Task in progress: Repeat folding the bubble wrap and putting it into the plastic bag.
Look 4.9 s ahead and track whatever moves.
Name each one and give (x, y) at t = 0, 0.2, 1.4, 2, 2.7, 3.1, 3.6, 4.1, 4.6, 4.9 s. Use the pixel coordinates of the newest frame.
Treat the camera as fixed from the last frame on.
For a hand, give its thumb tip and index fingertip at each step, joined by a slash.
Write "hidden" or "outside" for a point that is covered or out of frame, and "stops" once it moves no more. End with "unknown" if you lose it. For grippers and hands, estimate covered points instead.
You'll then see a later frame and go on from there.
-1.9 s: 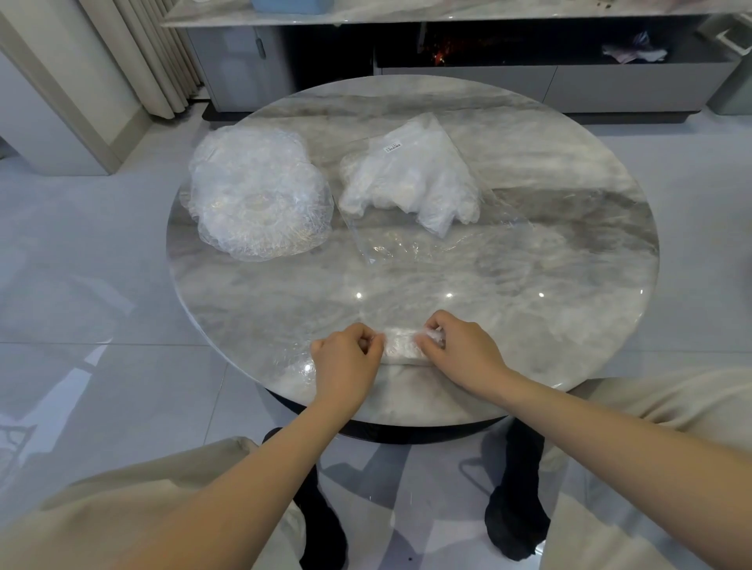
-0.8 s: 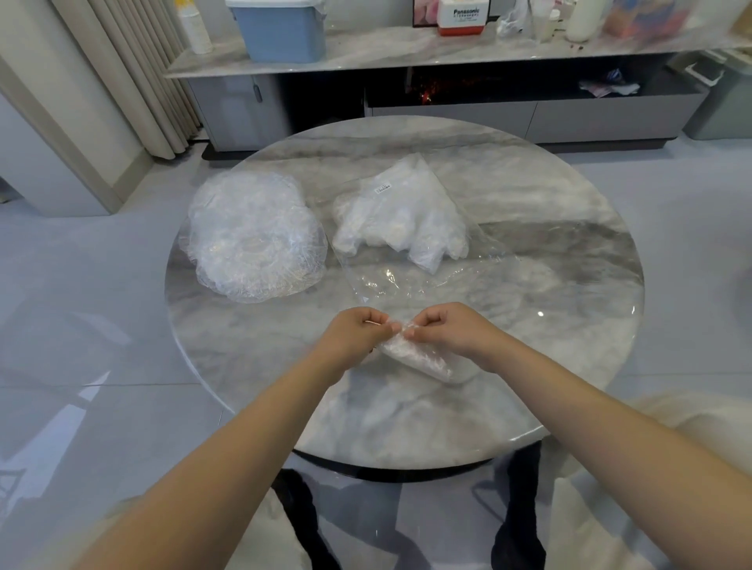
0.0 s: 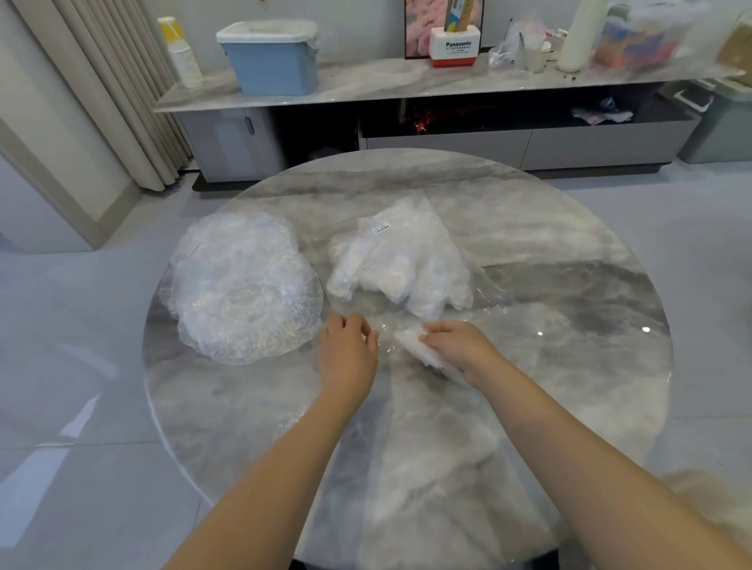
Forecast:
clear bubble wrap piece: (428, 350) (413, 338) (350, 272) hidden hidden hidden hidden hidden hidden hidden
clear bubble wrap piece: hidden hidden hidden hidden hidden (254, 320) (268, 375) (313, 481) (376, 469) (394, 465)
stack of clear round wraps: (250, 308) (250, 308) (250, 308) (250, 308) (250, 308) (249, 312) (262, 359) stops
left hand: (372, 327)/(365, 330) (369, 326)/(364, 330) (359, 331)/(359, 335) (363, 342)/(356, 336) (308, 365)/(298, 334) (309, 382)/(294, 342) (299, 428)/(302, 400) (356, 504)/(377, 479) (355, 520)/(345, 491) (338, 458)/(331, 478)
right hand: (420, 338)/(419, 333) (407, 322)/(407, 308) (342, 291)/(344, 256) (378, 365)/(375, 330) (390, 394)/(368, 357) (374, 396)/(356, 364) (363, 447)/(336, 403) (428, 520)/(402, 488) (437, 472)/(457, 487) (451, 448)/(466, 470)

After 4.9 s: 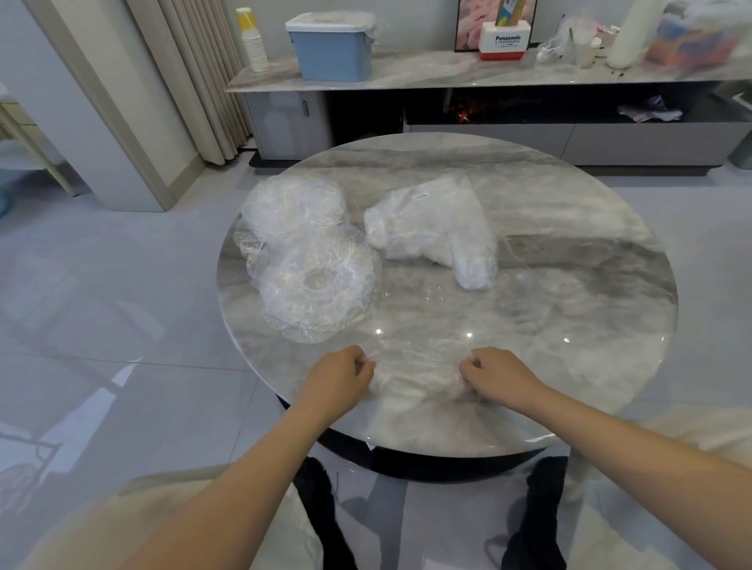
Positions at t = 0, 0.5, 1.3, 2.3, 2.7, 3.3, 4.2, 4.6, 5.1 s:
clear bubble wrap piece: (416, 370) (418, 368) (401, 377) stops
left hand: (371, 360)/(365, 374) (369, 358)/(355, 360) (436, 422)/(445, 373) (394, 351)/(395, 377) (391, 347)/(384, 355) (409, 386)/(404, 343) (414, 406)/(412, 373) (394, 360)/(393, 370) (387, 361)/(377, 361)
right hand: (465, 364)/(475, 381) (479, 367)/(469, 349) (452, 405)/(458, 404) (420, 366)/(429, 398) (420, 380)/(439, 390) (413, 378)/(431, 375) (422, 385)/(419, 386) (412, 368)/(427, 372) (411, 362)/(428, 359)

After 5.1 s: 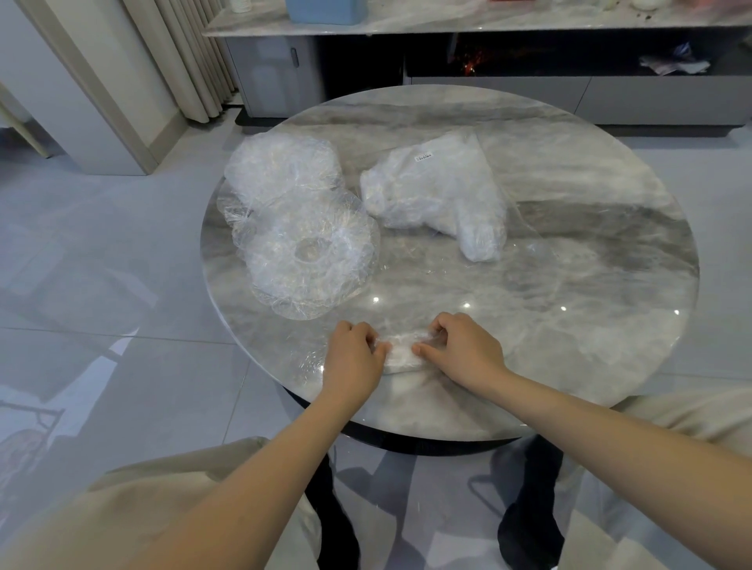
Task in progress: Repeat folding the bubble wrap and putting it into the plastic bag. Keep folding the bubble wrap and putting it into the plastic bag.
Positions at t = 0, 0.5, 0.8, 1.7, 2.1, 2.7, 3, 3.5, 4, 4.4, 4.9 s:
clear bubble wrap piece: (403, 351) (415, 319) (434, 290) (459, 256) (458, 222) (457, 206) (456, 198) hidden hidden hidden hidden
left hand: (385, 340)/(375, 339) (395, 315)/(386, 318) (413, 283)/(399, 284) (425, 248)/(405, 239) (415, 241)/(414, 242) (411, 252)/(416, 256) (411, 251)/(416, 254) (417, 243)/(410, 236) (334, 277)/(334, 267) (344, 280)/(337, 282) (330, 281)/(328, 283)
right hand: (412, 341)/(430, 337) (426, 298)/(422, 290) (431, 245)/(422, 264) (455, 250)/(454, 251) (455, 223)/(449, 214) (445, 204)/(453, 202) (440, 198)/(461, 192) (451, 244)/(477, 209) (450, 312)/(450, 269) (431, 319)/(424, 283) (432, 322)/(423, 289)

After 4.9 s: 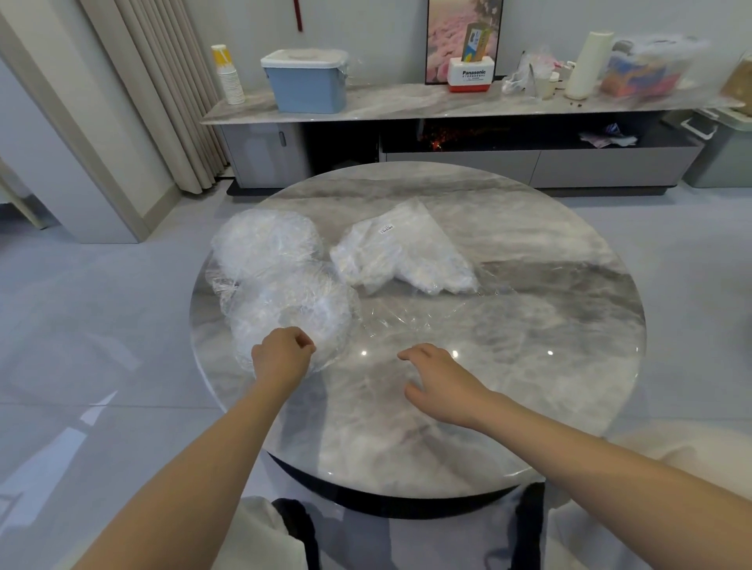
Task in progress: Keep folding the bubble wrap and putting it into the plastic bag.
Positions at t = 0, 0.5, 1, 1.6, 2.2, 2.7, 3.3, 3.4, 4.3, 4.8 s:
clear bubble wrap piece: (294, 316) (316, 303) (367, 395) (395, 410) (396, 408) (396, 413) (401, 412) (401, 413) (388, 400) (390, 398)
left hand: (312, 343)/(311, 345) (339, 318)/(337, 322) (392, 421)/(385, 426) (351, 389)/(339, 411) (342, 387)/(339, 379) (397, 432)/(393, 379) (371, 407)/(384, 371) (346, 417)/(368, 381) (394, 403)/(363, 433) (378, 388)/(363, 364)
right hand: (407, 379)/(398, 348) (405, 365)/(407, 314) (417, 404)/(425, 407) (432, 389)/(436, 399) (449, 388)/(441, 370) (417, 423)/(405, 377) (426, 454)/(407, 405) (434, 460)/(407, 416) (395, 396)/(427, 416) (400, 405)/(429, 413)

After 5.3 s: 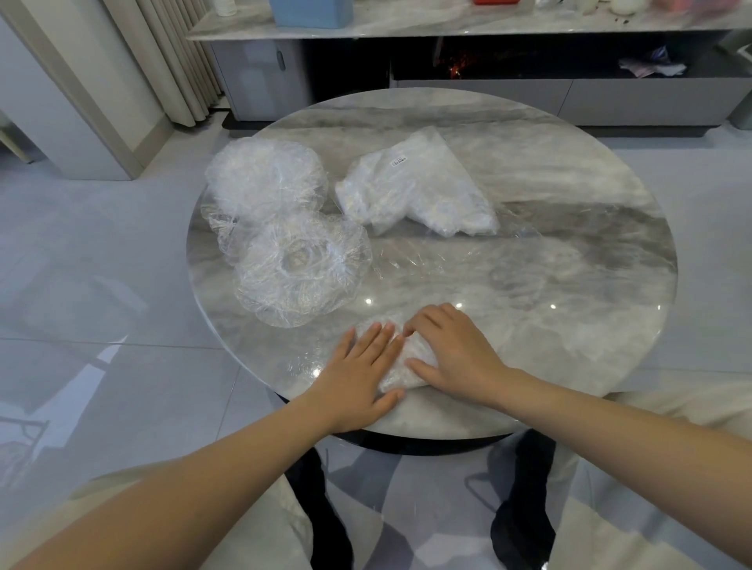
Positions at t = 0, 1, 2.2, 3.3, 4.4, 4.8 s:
clear bubble wrap piece: (405, 358) (397, 349) (430, 292) (409, 225) (354, 187) (356, 189)
left hand: (404, 389)/(401, 330) (378, 335)/(366, 338) (417, 273)/(413, 277) (392, 257)/(374, 246) (378, 238)/(374, 230) (371, 257)/(366, 248)
right hand: (404, 357)/(408, 333) (402, 341)/(418, 336) (414, 285)/(422, 283) (411, 221)/(418, 209) (354, 212)/(363, 181) (407, 255)/(397, 227)

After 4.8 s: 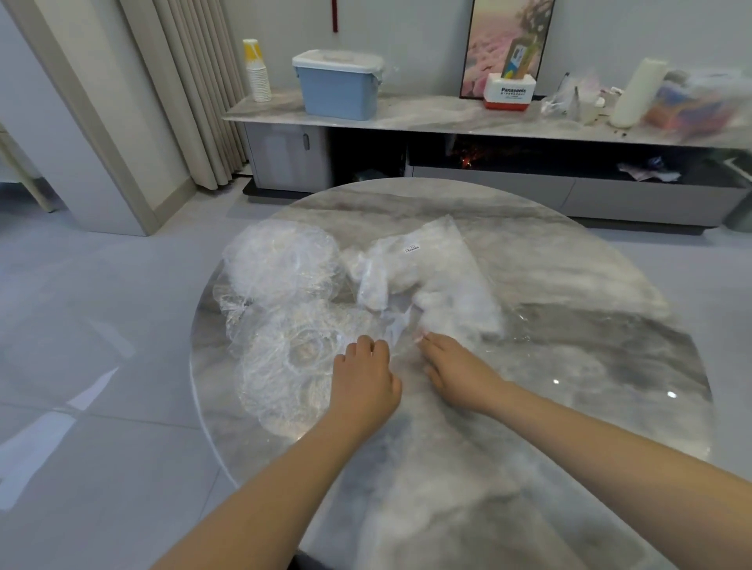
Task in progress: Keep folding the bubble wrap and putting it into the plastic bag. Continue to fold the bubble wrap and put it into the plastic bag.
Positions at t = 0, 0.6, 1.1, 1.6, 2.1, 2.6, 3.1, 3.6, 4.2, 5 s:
clear bubble wrap piece: (313, 358) (330, 385) (388, 475) (411, 478) (420, 474) (412, 474) (434, 500) (419, 471) (421, 481) (427, 492)
left hand: (389, 364)/(383, 351) (359, 430)/(361, 429) (415, 523)/(419, 524) (415, 521)/(404, 522) (365, 470)/(360, 494) (349, 499)/(346, 483) (422, 508)/(418, 466) (428, 534)/(443, 477) (415, 484)/(398, 517) (406, 463)/(408, 483)
right hand: (425, 359)/(415, 327) (446, 455)/(424, 406) (460, 519)/(433, 492) (443, 505)/(462, 520) (455, 454)/(466, 474) (455, 444)/(466, 434) (462, 473)/(473, 484) (457, 480)/(454, 473) (438, 505)/(449, 505) (445, 469)/(470, 500)

